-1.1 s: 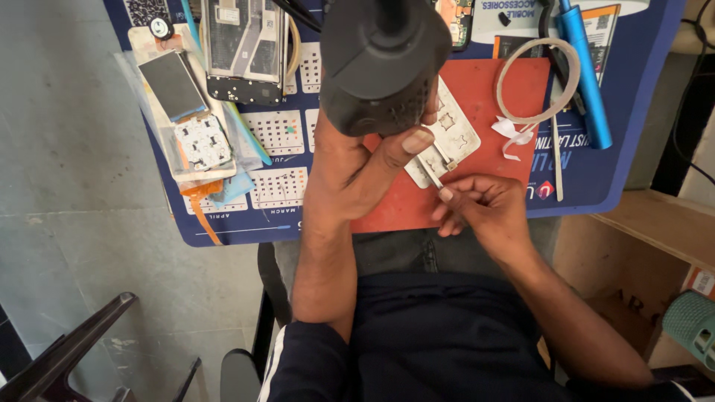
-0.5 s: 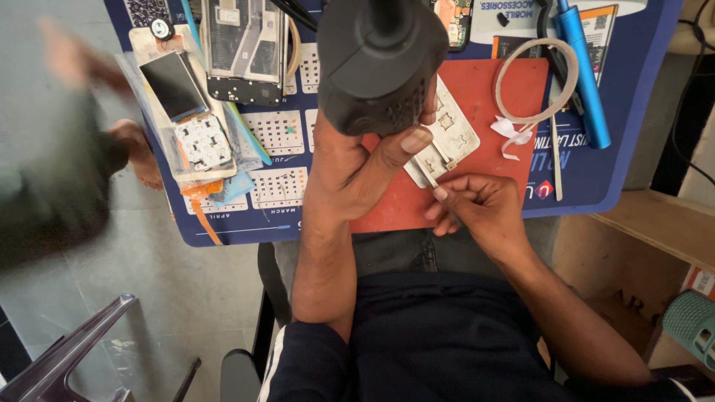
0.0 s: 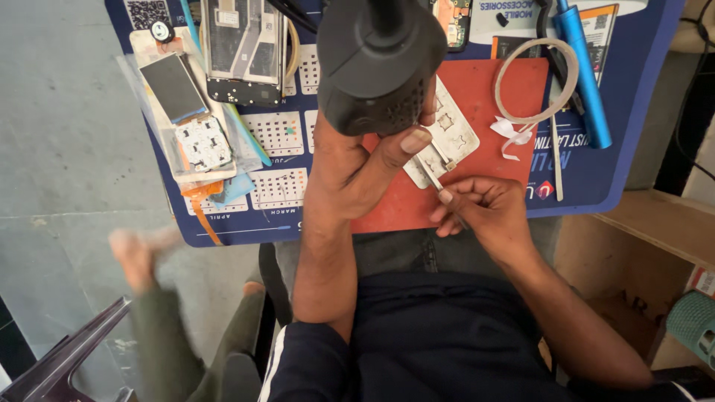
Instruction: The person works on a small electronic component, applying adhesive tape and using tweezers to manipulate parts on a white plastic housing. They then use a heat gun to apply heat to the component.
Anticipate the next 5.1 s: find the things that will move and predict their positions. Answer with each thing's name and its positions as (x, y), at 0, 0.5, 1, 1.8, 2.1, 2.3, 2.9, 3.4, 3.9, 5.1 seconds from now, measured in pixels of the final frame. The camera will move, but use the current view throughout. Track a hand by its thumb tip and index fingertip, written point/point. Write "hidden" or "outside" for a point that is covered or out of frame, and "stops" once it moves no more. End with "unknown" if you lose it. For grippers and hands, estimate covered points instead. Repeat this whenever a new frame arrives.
black heat gun: (379, 67) (374, 68) (371, 70) (370, 69) (364, 72) (366, 70) (361, 68) (359, 69) (354, 70) (347, 78)
left hand: (426, 137)/(421, 117) (424, 141)/(423, 117) (425, 136)/(418, 112) (425, 134)/(418, 112) (418, 129)/(415, 102) (420, 126)/(416, 102) (413, 117)/(413, 84) (412, 116)/(412, 82) (409, 117)/(409, 84) (406, 123)/(402, 91)
right hand: (446, 192)/(441, 195) (446, 189)/(439, 193) (446, 189)/(439, 193) (446, 185)/(440, 188) (445, 184)/(439, 187) (449, 186)/(443, 187) (443, 182)/(437, 186) (444, 181)/(437, 187) (444, 182)/(435, 185) (435, 181)/(427, 185)

